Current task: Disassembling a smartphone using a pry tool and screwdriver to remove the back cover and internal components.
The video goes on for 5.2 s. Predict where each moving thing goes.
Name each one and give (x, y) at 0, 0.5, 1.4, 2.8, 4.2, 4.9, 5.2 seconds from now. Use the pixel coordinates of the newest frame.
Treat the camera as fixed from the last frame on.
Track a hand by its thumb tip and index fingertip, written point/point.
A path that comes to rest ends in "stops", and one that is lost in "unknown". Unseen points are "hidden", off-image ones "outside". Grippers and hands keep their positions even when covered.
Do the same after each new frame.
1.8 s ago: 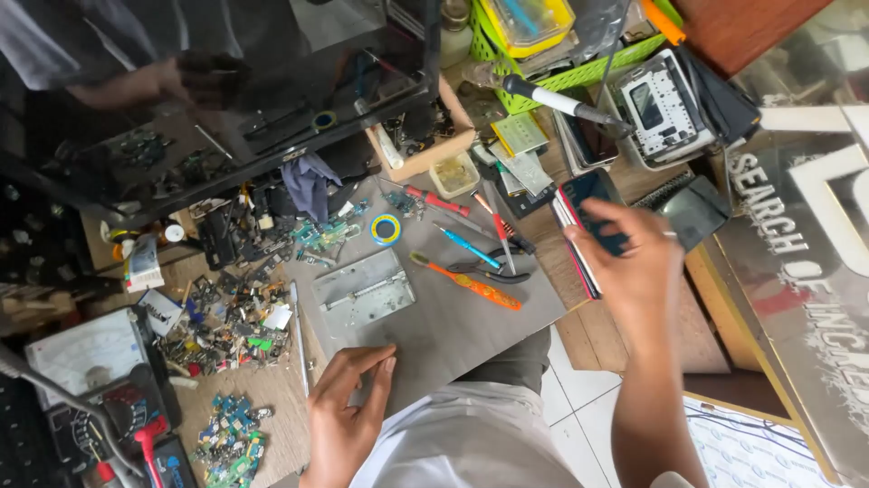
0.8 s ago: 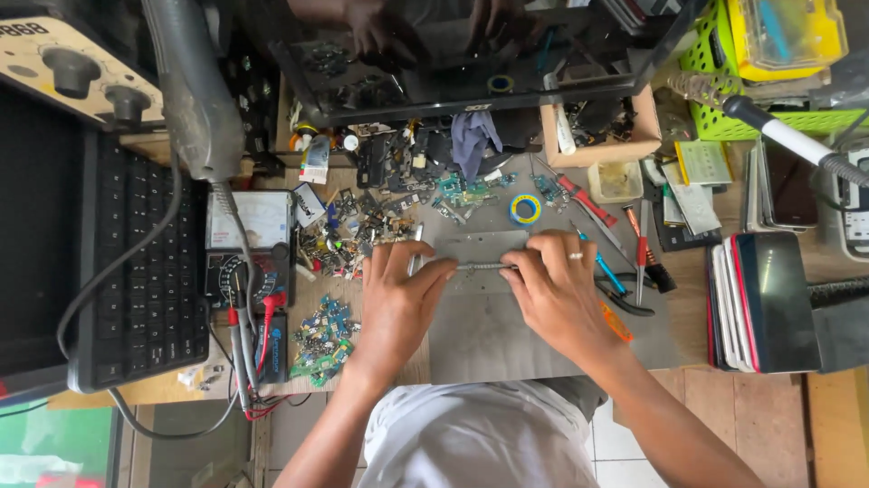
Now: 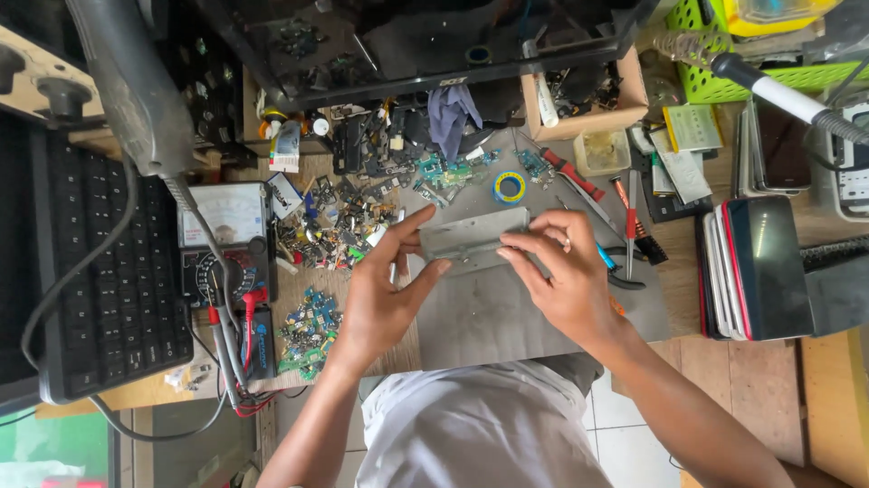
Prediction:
grey metal circuit board holder: (474, 244) (347, 274) (385, 307) (423, 341) (405, 342) (389, 336) (392, 334)
orange toothbrush: (612, 302) (612, 302) (583, 244) hidden hidden (600, 239) (600, 239)
blue-purple cloth: (452, 117) (452, 117) (452, 117) (452, 117) (452, 117) (430, 111) (499, 81)
blue screwdriver: (602, 253) (602, 253) (566, 234) hidden hidden (598, 235) (598, 235)
left hand: (439, 263)/(426, 212) (302, 314)/(280, 268) (345, 333)/(330, 287) (390, 355)/(388, 310) (372, 357)/(370, 311) (357, 360)/(351, 312) (361, 355)/(355, 310)
right hand: (510, 242)/(507, 238) (465, 367)/(525, 293) (595, 260)/(587, 254) (521, 213)/(520, 212) (497, 175)/(511, 167) (425, 105)/(433, 93) (498, 72)/(516, 58)

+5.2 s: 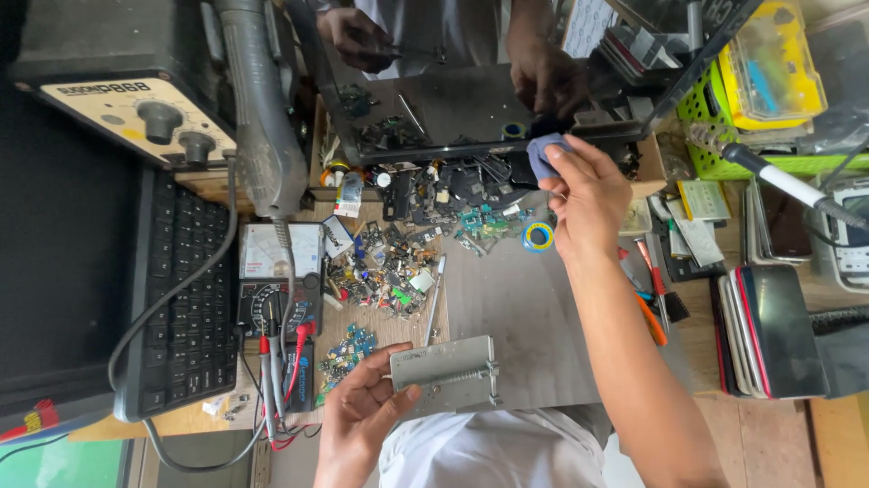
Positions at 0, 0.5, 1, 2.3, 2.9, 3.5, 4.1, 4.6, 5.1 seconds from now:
grey metal circuit board holder: (443, 374) (455, 377) (453, 381) (548, 348) (536, 229) (539, 183) stops
blue-purple cloth: (546, 155) (501, 164) (469, 169) (473, 183) stops
left hand: (415, 393)/(407, 349) (426, 393)/(419, 347) (423, 394)/(416, 350) (527, 363)/(487, 286) (564, 323)/(523, 273) (535, 340)/(499, 283) (533, 338)/(500, 286) (504, 306)/(494, 282) (533, 262)/(538, 255)
right hand: (551, 149)/(564, 138) (505, 172)/(504, 159) (497, 184)/(482, 171) (575, 350)/(559, 333) (572, 237)/(573, 217) (556, 211)/(567, 175) (558, 210)/(561, 176) (622, 308)/(638, 288) (677, 347)/(659, 313)

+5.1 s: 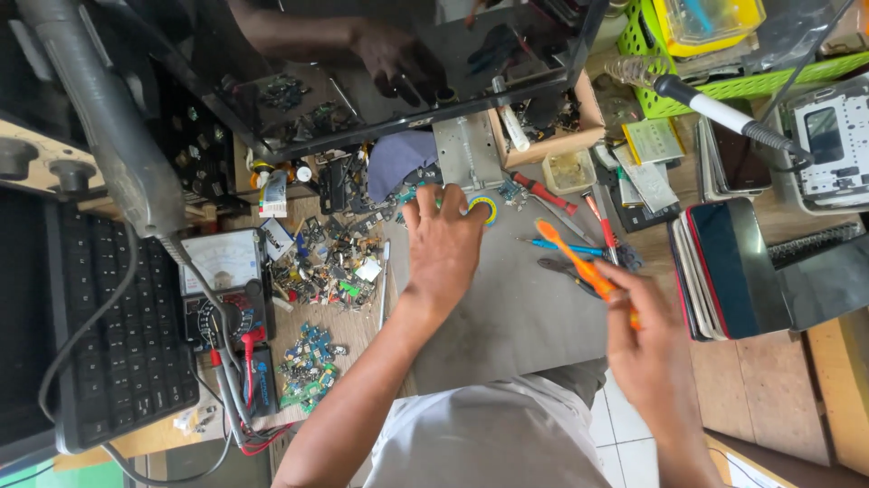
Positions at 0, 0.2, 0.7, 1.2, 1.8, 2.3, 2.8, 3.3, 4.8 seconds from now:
orange toothbrush: (588, 274) (556, 268) (488, 285) (451, 280) (484, 261) (457, 274) (475, 274) (531, 289) (657, 341)
left hand: (477, 230)/(479, 222) (468, 217)/(483, 211) (350, 295)/(357, 281) (374, 333)/(382, 317) (367, 332)/(378, 318) (416, 319)/(419, 303) (405, 272)/(410, 260) (414, 237)/(415, 227) (610, 358)/(597, 292)
right hand: (619, 297)/(600, 264) (576, 292)/(560, 261) (515, 307)/(491, 280) (486, 297)/(460, 272) (524, 271)/(498, 245) (479, 290)/(465, 263) (483, 285)/(479, 267) (537, 309)/(539, 276) (668, 350)/(689, 324)

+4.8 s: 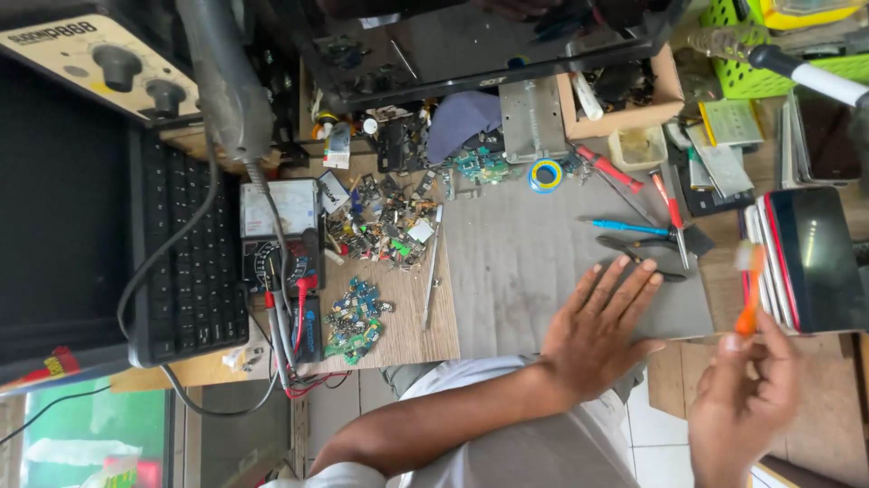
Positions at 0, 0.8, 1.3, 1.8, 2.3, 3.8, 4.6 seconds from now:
orange toothbrush: (747, 314) (659, 303) (559, 254) (550, 231) (513, 244) (557, 242) (582, 238)
left hand: (663, 345)/(658, 276) (541, 268)/(517, 212) (526, 265)/(465, 219) (454, 293)/(423, 247) (458, 224)/(460, 216) (482, 202)/(485, 200) (438, 211)/(438, 213)
right hand: (735, 338)/(761, 314) (652, 324)/(671, 296) (562, 271)/(561, 244) (551, 247)/(552, 223) (513, 256)/(503, 236) (556, 246)/(546, 226) (599, 255)/(601, 232)

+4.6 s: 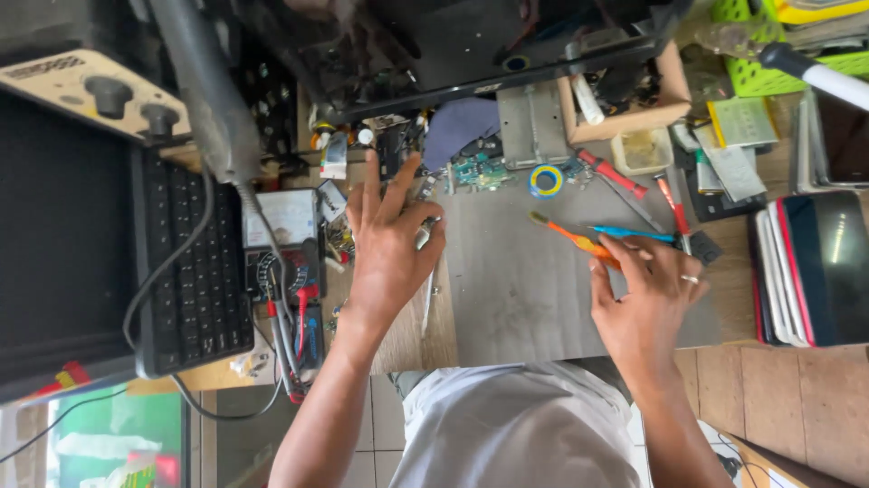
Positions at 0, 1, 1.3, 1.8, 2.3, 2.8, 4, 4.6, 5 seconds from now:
silver craft knife pry tool: (429, 291) (429, 291) (429, 291) (429, 291) (429, 291) (429, 291) (541, 242) (527, 245) (485, 258)
left hand: (436, 220)/(436, 222) (415, 270)/(413, 278) (413, 290)/(407, 306) (449, 308)/(434, 311) (431, 310)/(427, 314) (426, 310)/(419, 310) (475, 273)/(469, 228) (472, 286)/(443, 235) (460, 310)/(436, 269)
right hand: (602, 262)/(603, 240) (440, 276)/(451, 280) (430, 271)/(452, 265) (423, 263)/(443, 262) (471, 265)/(460, 265) (453, 283)/(453, 277) (561, 278)/(550, 235) (550, 274)/(530, 237) (513, 287)/(490, 250)

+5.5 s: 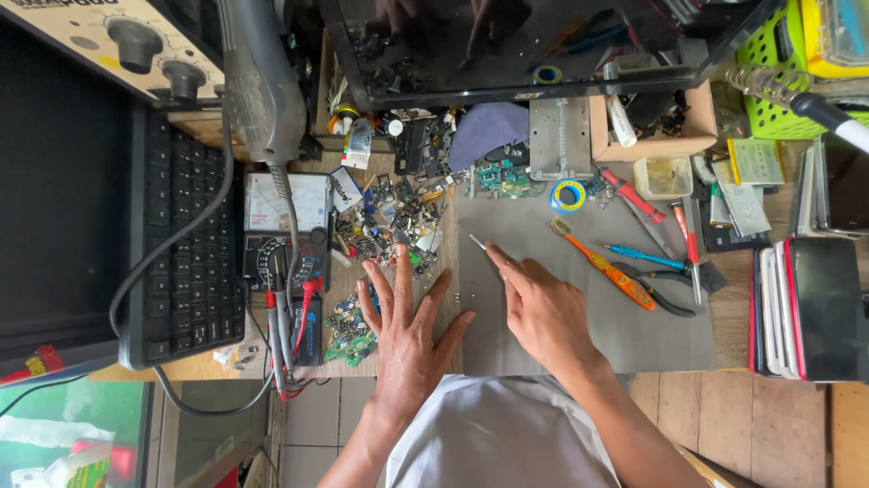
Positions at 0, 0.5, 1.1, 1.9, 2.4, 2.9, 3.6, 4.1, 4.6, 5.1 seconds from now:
silver craft knife pry tool: (490, 256) (514, 268) (533, 271) (499, 279) (514, 318) (498, 325) (493, 330) (503, 329) (524, 335) (542, 313)
left hand: (470, 315)/(449, 275) (477, 297)/(460, 257) (432, 279)/(437, 247) (424, 281)/(428, 247) (419, 286)/(429, 251) (459, 310)/(459, 295) (393, 252)/(399, 249) (386, 280)/(392, 272) (388, 292)/(396, 285) (393, 277)/(401, 275)
right hand: (513, 278)/(490, 246) (535, 304)/(514, 270) (547, 304)/(531, 265) (517, 313)/(498, 280) (530, 352)/(517, 316) (519, 361)/(506, 326) (515, 357)/(497, 327) (527, 354)/(504, 322) (547, 357)/(521, 331) (554, 320)/(549, 317)

